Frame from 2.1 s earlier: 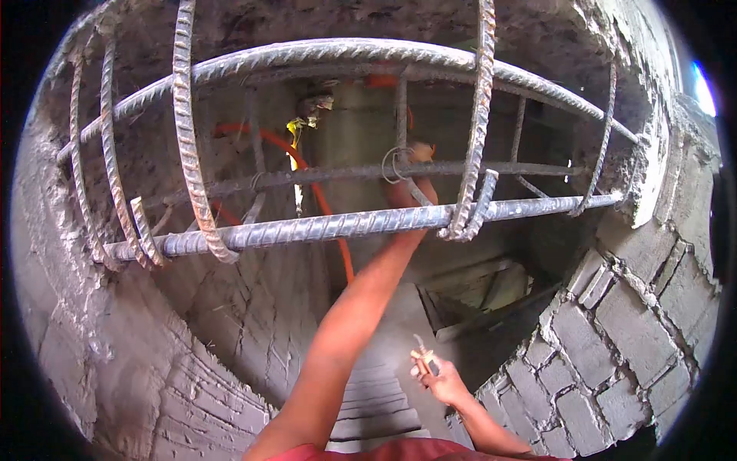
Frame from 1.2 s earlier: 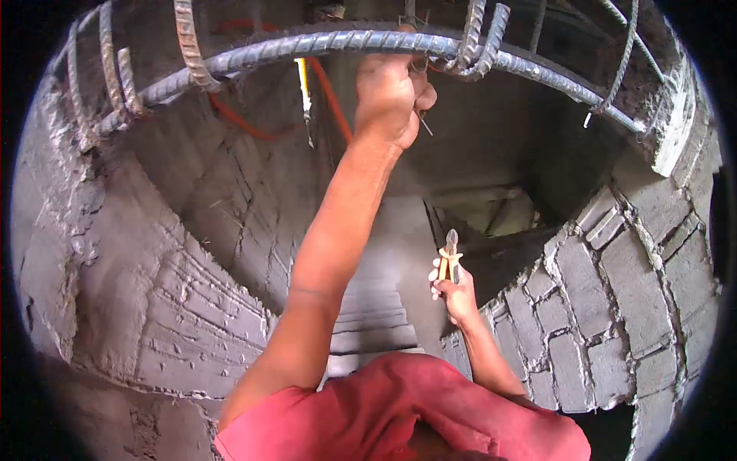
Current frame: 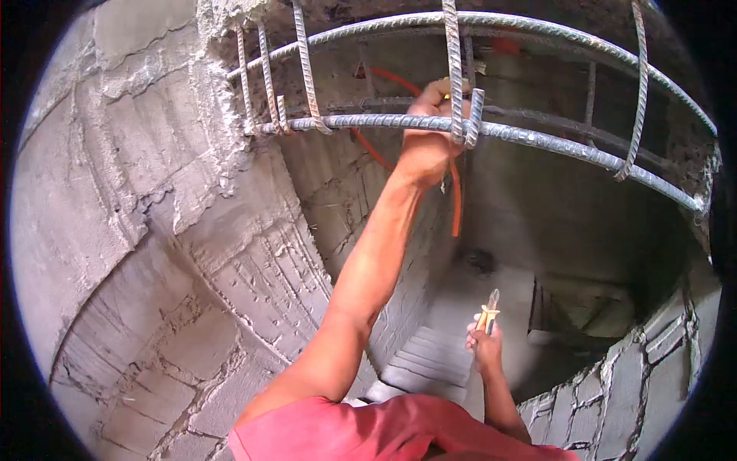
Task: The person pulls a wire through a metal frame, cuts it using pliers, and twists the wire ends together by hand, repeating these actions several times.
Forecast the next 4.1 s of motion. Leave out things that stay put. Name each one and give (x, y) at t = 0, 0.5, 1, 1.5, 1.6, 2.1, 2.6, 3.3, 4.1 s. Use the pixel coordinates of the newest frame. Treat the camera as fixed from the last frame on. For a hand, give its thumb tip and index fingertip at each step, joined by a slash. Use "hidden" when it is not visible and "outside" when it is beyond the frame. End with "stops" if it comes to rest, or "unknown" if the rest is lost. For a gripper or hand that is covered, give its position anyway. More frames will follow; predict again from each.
yellow-handled pliers: (488, 313) (542, 219) (522, 132) (481, 132) (485, 127) (509, 77) (477, 297) (541, 381) (489, 410)
left hand: (473, 108)/(468, 88) (449, 110)/(451, 115) (410, 113)/(412, 105) (481, 87)/(458, 86) (477, 93)/(450, 94) (463, 90)/(449, 90) (468, 141)/(469, 141) (516, 341)/(519, 344) (492, 391)/(480, 403)
right hand: (475, 327)/(478, 314) (517, 212)/(515, 211) (507, 130)/(504, 129) (502, 105)/(496, 97) (502, 101)/(495, 93) (493, 74)/(491, 77) (468, 289)/(468, 291) (534, 372)/(529, 377) (491, 402)/(493, 410)

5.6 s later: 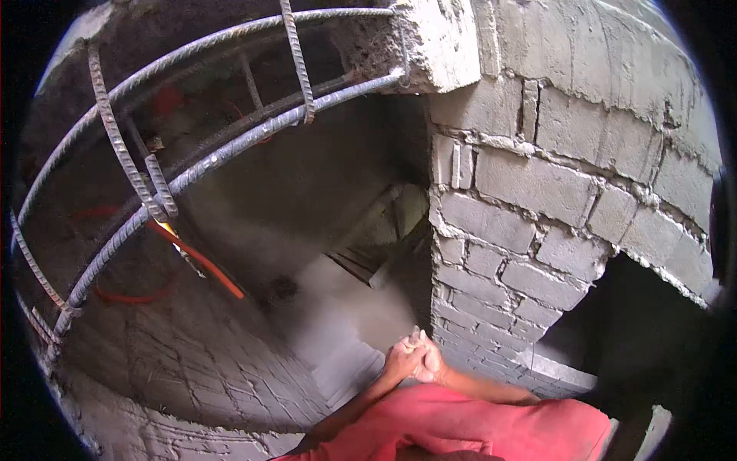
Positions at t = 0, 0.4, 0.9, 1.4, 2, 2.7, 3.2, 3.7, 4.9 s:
yellow-handled pliers: (415, 343) (419, 336) (439, 333) (428, 331) (425, 334) (414, 318) (383, 321) (384, 317) (326, 350)
left hand: (423, 342)/(417, 341) (426, 337)/(416, 332) (438, 337)/(430, 330) (395, 347)/(401, 337) (424, 345)/(417, 333) (408, 317)/(413, 311) (382, 316)/(389, 314) (376, 316)/(382, 309) (327, 361)/(330, 348)
right hand: (424, 328)/(403, 336) (426, 321)/(406, 329) (432, 314)/(410, 322) (425, 314)/(408, 322) (422, 315)/(409, 323) (450, 300)/(441, 312) unknown

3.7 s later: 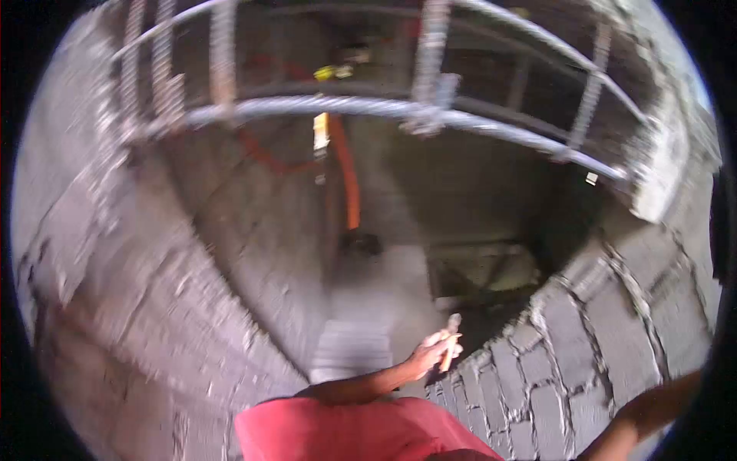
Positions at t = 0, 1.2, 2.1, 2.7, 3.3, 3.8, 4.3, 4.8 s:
yellow-handled pliers: (451, 341) (394, 327) (455, 319) (548, 258) (520, 72) (462, 56) (466, 72) (470, 68)
left hand: (448, 335)/(455, 334) (389, 336)/(396, 327) (398, 70)/(407, 63) (412, 61)/(416, 62) (402, 58)/(410, 61) (392, 201)/(395, 200) (397, 58)/(394, 74) (441, 17)/(436, 28)

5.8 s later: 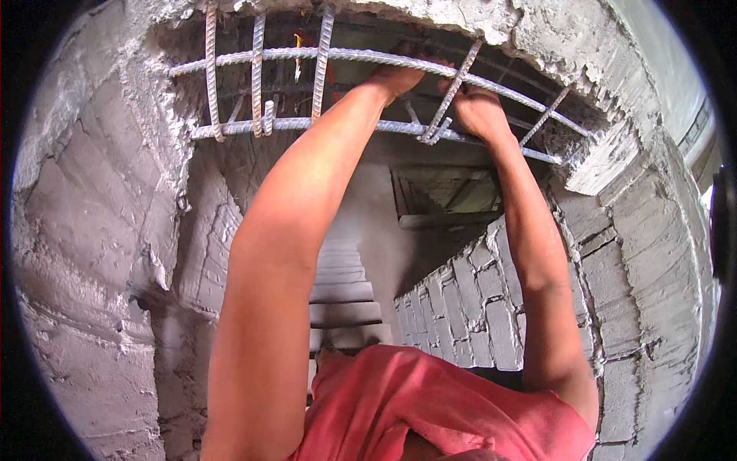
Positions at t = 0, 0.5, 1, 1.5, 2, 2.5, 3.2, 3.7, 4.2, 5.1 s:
yellow-handled pliers: (455, 84) (450, 84) (451, 84) (449, 83) (450, 85) (450, 83) (447, 83) (441, 89) (455, 88) (457, 85)
left hand: (448, 63)/(430, 41) (454, 59)/(441, 49) (452, 55)/(438, 48) (448, 53)/(441, 49) (443, 56)/(440, 53) (450, 55)/(433, 38) (447, 58)/(436, 45) (438, 57)/(436, 59) (429, 48)/(426, 46) (427, 46)/(423, 42)
right hand: (445, 82)/(451, 72) (441, 79)/(448, 66) (441, 85)/(454, 88) (441, 88)/(450, 90) (441, 91)/(453, 86) (438, 83)/(457, 83) (444, 96)/(449, 94) (436, 96)/(426, 92) (452, 104)/(453, 96) (454, 96)/(453, 96)

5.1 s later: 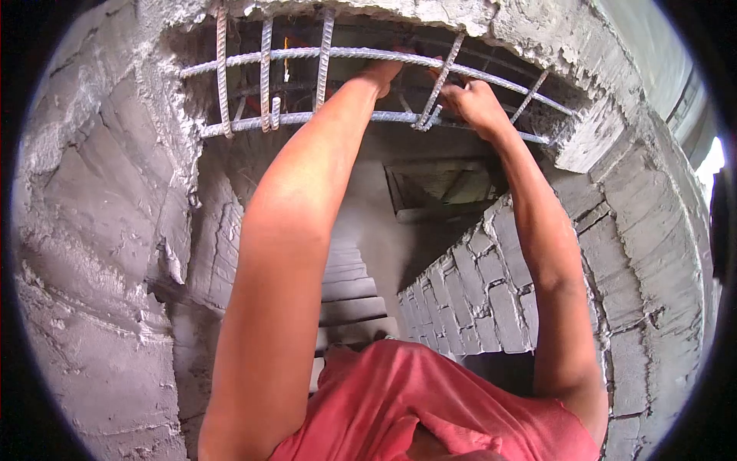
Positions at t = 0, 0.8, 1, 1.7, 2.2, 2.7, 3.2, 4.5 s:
yellow-handled pliers: (444, 75) (434, 67) (433, 67) (434, 63) (441, 67) (437, 70) (438, 80) (466, 160)
left hand: (414, 41)/(410, 38) (409, 42)/(408, 46) (405, 41)/(396, 37) (403, 55)/(400, 44) (388, 70)/(393, 47) (400, 64)/(401, 45) (407, 49)/(402, 40) (412, 42)/(406, 44)
right hand: (443, 85)/(441, 85) (427, 69)/(447, 92) (425, 66)/(446, 88) (437, 76)/(446, 88) (442, 79)/(443, 60) (440, 84)/(430, 71) (444, 71)/(424, 71) (471, 167)/(453, 160)

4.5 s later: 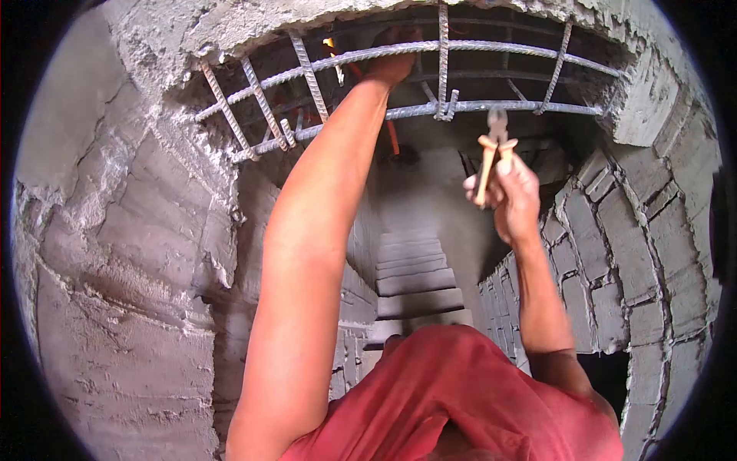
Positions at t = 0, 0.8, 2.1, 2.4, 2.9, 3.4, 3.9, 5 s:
yellow-handled pliers: (495, 148) (386, 59) (399, 58) (399, 58) (398, 60) (396, 60) (393, 65) (543, 125)
left hand: (416, 27)/(414, 30) (365, 23)/(379, 25) (379, 63)/(376, 61) (382, 65)/(377, 60) (384, 66)/(380, 58) (364, 64)/(361, 73) (368, 67)/(371, 82) (415, 50)/(412, 39)
right hand: (500, 156)/(483, 150) (401, 53)/(391, 57) (405, 44)/(393, 35) (404, 44)/(394, 41) (404, 43)/(387, 37) (401, 40)/(395, 38) (384, 49)/(375, 44) (532, 137)/(537, 121)

